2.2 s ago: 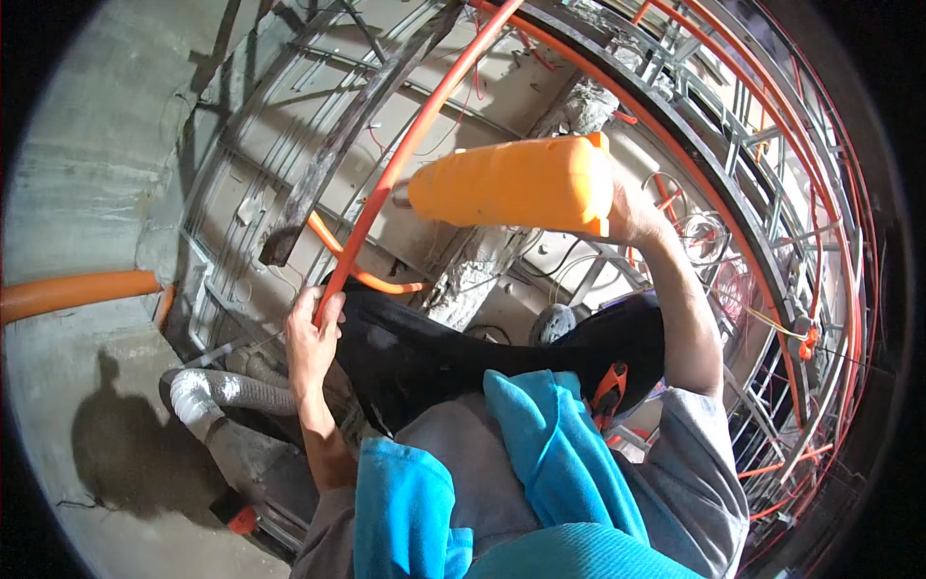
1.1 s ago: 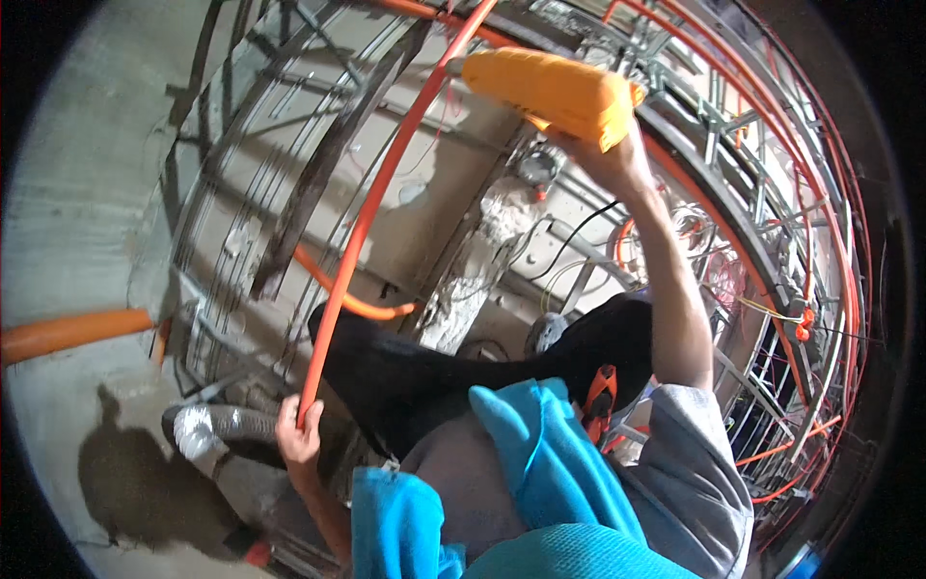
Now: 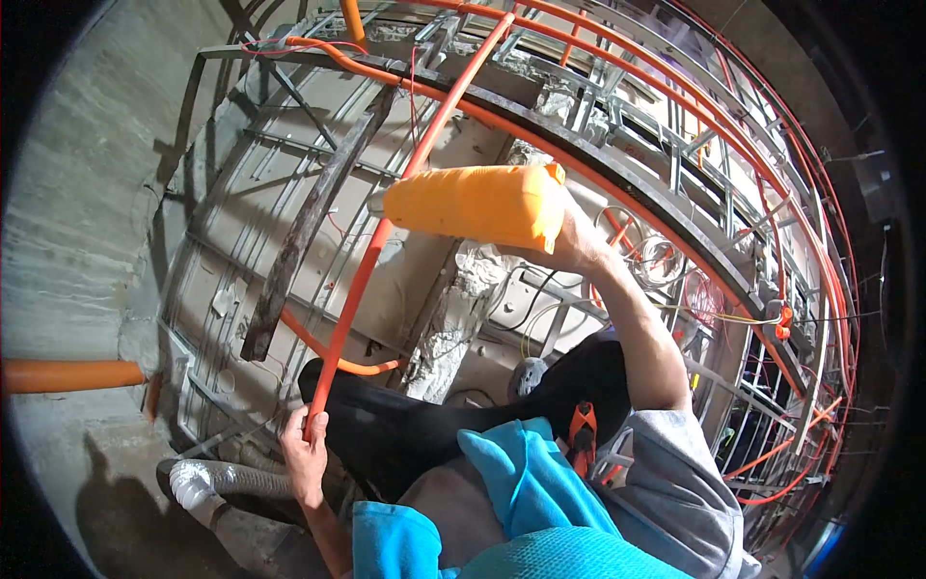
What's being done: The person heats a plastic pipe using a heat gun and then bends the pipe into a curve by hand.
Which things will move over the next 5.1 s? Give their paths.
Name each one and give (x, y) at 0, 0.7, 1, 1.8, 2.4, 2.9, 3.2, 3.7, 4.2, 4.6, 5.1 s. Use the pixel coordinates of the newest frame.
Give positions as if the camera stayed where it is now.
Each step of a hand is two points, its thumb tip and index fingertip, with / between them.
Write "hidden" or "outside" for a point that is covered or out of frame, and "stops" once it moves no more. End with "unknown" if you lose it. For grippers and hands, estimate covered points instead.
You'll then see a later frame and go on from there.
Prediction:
yellow-orange heat gun: (479, 204) (493, 190) (509, 163) (524, 141) (506, 160) (481, 194) (466, 229) (492, 188) (509, 159) (506, 154) (517, 149)
long red-orange plastic pipe: (385, 224) (386, 212) (388, 207) (366, 239) (350, 249) (362, 241) (363, 241) (372, 229) (371, 245) (362, 260) (368, 261)
left hand: (325, 415)/(319, 415) (334, 390)/(326, 389) (324, 407)/(319, 407) (292, 465)/(291, 457) (301, 441)/(302, 444) (316, 397)/(316, 398) (330, 371)/(321, 368) (323, 371)/(321, 372) (317, 413)/(311, 412) (298, 446)/(302, 444) (303, 447)/(310, 456)
right hand: (499, 241)/(499, 206) (514, 234)/(511, 193) (523, 203)/(522, 173) (528, 174)/(532, 148) (515, 197)/(515, 170) (500, 238)/(496, 197) (495, 269)/(486, 218) (510, 230)/(506, 194) (520, 195)/(521, 166) (513, 195)/(518, 162) (521, 189)/(526, 162)

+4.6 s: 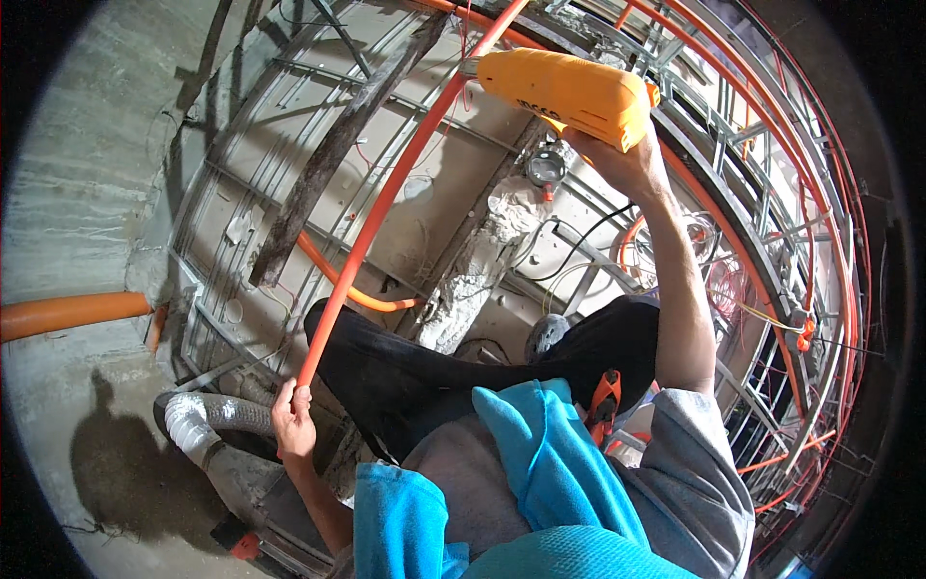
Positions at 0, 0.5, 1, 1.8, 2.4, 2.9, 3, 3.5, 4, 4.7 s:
yellow-orange heat gun: (567, 93) (580, 89) (557, 122) (542, 146) (582, 104) (592, 89) (597, 85) (585, 100) (569, 131) (545, 161)
long red-orange plastic pipe: (391, 188) (398, 190) (400, 172) (420, 153) (414, 162) (405, 183) (403, 186) (410, 177) (429, 172) (428, 161)
left hand: (301, 384)/(305, 381) (306, 384)/(313, 395) (327, 332)/(333, 338) (359, 289)/(357, 288) (341, 326)/(336, 323) (333, 375)/(335, 372) (332, 384)/(328, 376) (341, 365)/(343, 363) (371, 332)/(362, 324) (369, 298)/(373, 301)
right hand: (570, 135)/(579, 103) (580, 131)/(588, 104) (571, 168)/(573, 137) (562, 191)/(567, 149) (590, 146)/(596, 118) (590, 128)/(599, 101) (592, 124)/(601, 99) (586, 140)/(594, 118) (579, 174)/(585, 142) (568, 205)/(572, 160)

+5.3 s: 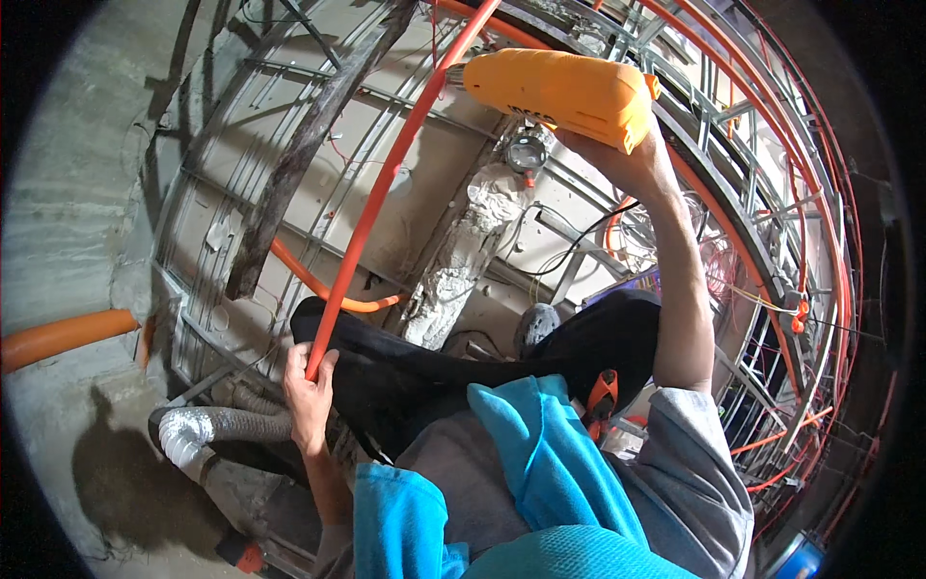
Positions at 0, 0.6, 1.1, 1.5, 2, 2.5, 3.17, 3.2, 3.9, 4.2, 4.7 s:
yellow-orange heat gun: (561, 93) (573, 79) (570, 88) (553, 114) (522, 150) (536, 136) (575, 79) (576, 75) (566, 85) (560, 96) (552, 115)
long red-orange plastic pipe: (388, 172) (377, 196) (377, 193) (386, 180) (397, 164) (387, 166) (378, 183) (377, 185) (372, 193) (377, 191) (391, 183)
left hand: (335, 352)/(319, 350) (313, 396)/(303, 391) (303, 382)/(310, 386) (315, 355)/(320, 361) (349, 319)/(336, 316) (333, 313)/(330, 313) (323, 363)/(322, 365) (322, 366)/(322, 368) (328, 378)/(320, 377) (335, 362)/(324, 357) (350, 333)/(335, 330)
right hand: (566, 132)/(575, 105) (569, 116)/(580, 89) (569, 129)/(583, 94) (560, 153)/(568, 120) (545, 208)/(548, 135) (556, 180)/(561, 140) (570, 118)/(581, 91) (570, 116)/(582, 89) (565, 129)/(576, 102) (564, 137)/(571, 111) (563, 156)/(571, 121)

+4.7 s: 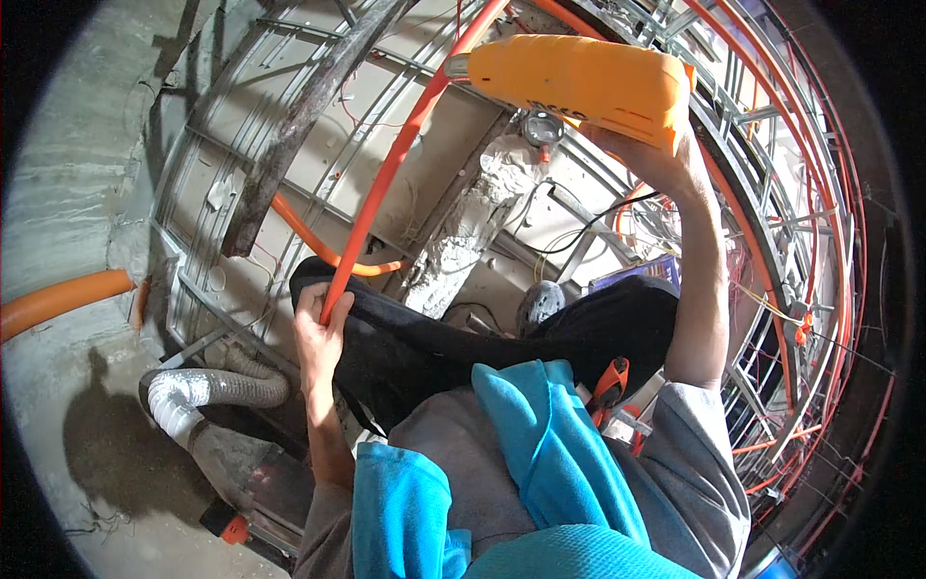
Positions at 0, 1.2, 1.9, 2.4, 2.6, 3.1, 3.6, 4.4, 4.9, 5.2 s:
yellow-orange heat gun: (582, 85) (569, 101) (596, 69) (606, 60) (611, 57) (604, 61) (593, 75) (568, 102) (539, 126) (560, 97)
long red-orange plastic pipe: (402, 143) (417, 106) (405, 133) (396, 152) (393, 156) (395, 152) (414, 136) (422, 118) (412, 108) (407, 113)
left hand: (349, 297)/(334, 293) (341, 260)/(339, 266) (321, 319)/(322, 322) (312, 354)/(316, 354) (309, 358)/(316, 360) (319, 349)/(317, 350) (345, 318)/(333, 313) (367, 270)/(350, 260) (352, 257)/(348, 254) (340, 275)/(332, 273)
right hand: (589, 129)/(600, 94) (587, 150)/(594, 112) (600, 115)/(609, 85) (603, 103)/(614, 75) (605, 97)/(617, 70) (604, 103)/(614, 75) (600, 119)/(607, 86) (585, 143)/(596, 102) (569, 188)/(569, 110) (580, 143)/(586, 108)

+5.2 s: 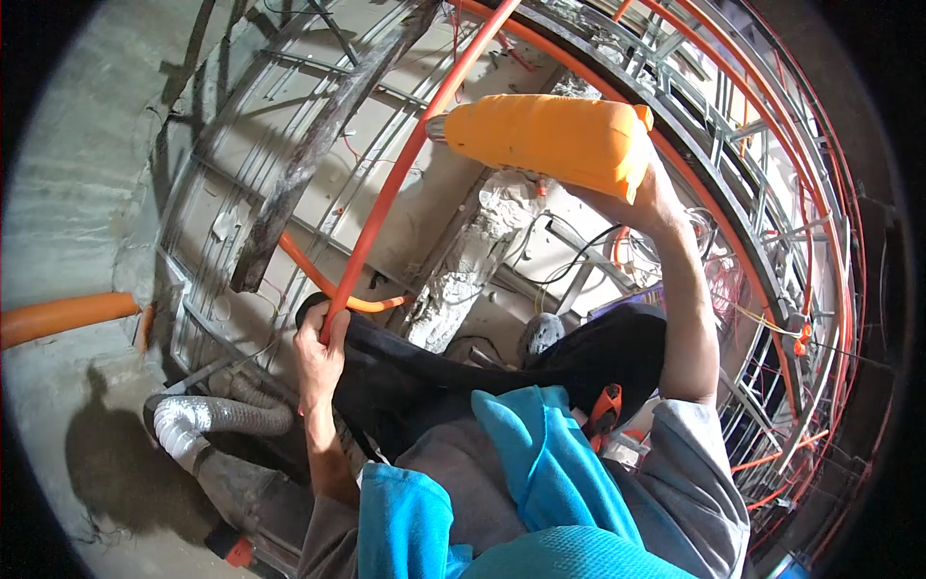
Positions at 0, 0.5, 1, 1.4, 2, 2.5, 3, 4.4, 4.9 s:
yellow-orange heat gun: (551, 139) (573, 111) (591, 100) (596, 92) (590, 95) (582, 111) (568, 130) (572, 127) (587, 106)
long red-orange plastic pipe: (408, 155) (406, 168) (398, 187) (396, 195) (391, 191) (397, 180) (403, 171) (399, 174) (395, 187)
left hand: (346, 312)/(337, 309) (342, 341)/(331, 338) (329, 371)/(313, 368) (322, 391)/(309, 389) (313, 380)/(317, 383) (329, 354)/(326, 353) (339, 332)/(339, 336) (326, 348)/(330, 345) (318, 372)/(326, 375)
right hand: (571, 183)/(576, 148) (581, 152)/(588, 124) (589, 143)/(598, 112) (591, 132)/(604, 100) (586, 135)/(599, 109) (583, 154)/(594, 121) (579, 177)/(587, 140) (581, 172)/(590, 140) (587, 147)/(597, 118)

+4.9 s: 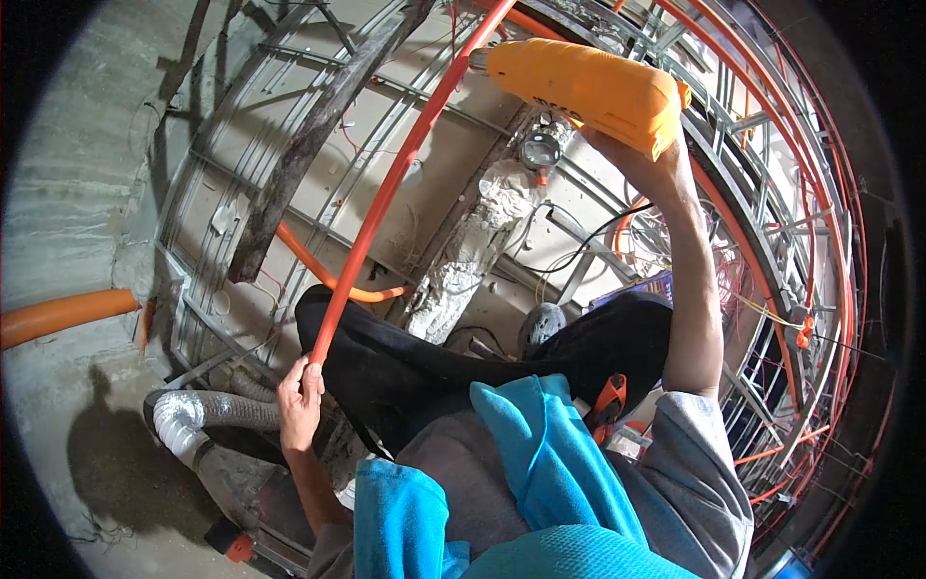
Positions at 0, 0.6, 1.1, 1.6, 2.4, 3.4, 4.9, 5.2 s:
yellow-orange heat gun: (587, 91) (599, 82) (590, 95) (568, 114) (571, 144) (615, 66) (674, 88) (731, 264)
long red-orange plastic pipe: (394, 175) (390, 177) (401, 169) (412, 156) (420, 116) (404, 126) (258, 106) (241, 61)
left hand: (316, 364)/(325, 366) (316, 366)/(323, 369) (334, 335)/(336, 335) (360, 297)/(352, 292) (357, 259)/(355, 269) (292, 333)/(298, 347) (126, 531)/(136, 510) (109, 523)/(124, 511)
right hand: (589, 132)/(598, 103) (592, 124)/(604, 96) (591, 137)/(602, 107) (579, 159)/(582, 126) (578, 184)/(586, 154) (610, 112)/(618, 80) (700, 195)/(682, 144) (723, 463)/(775, 268)

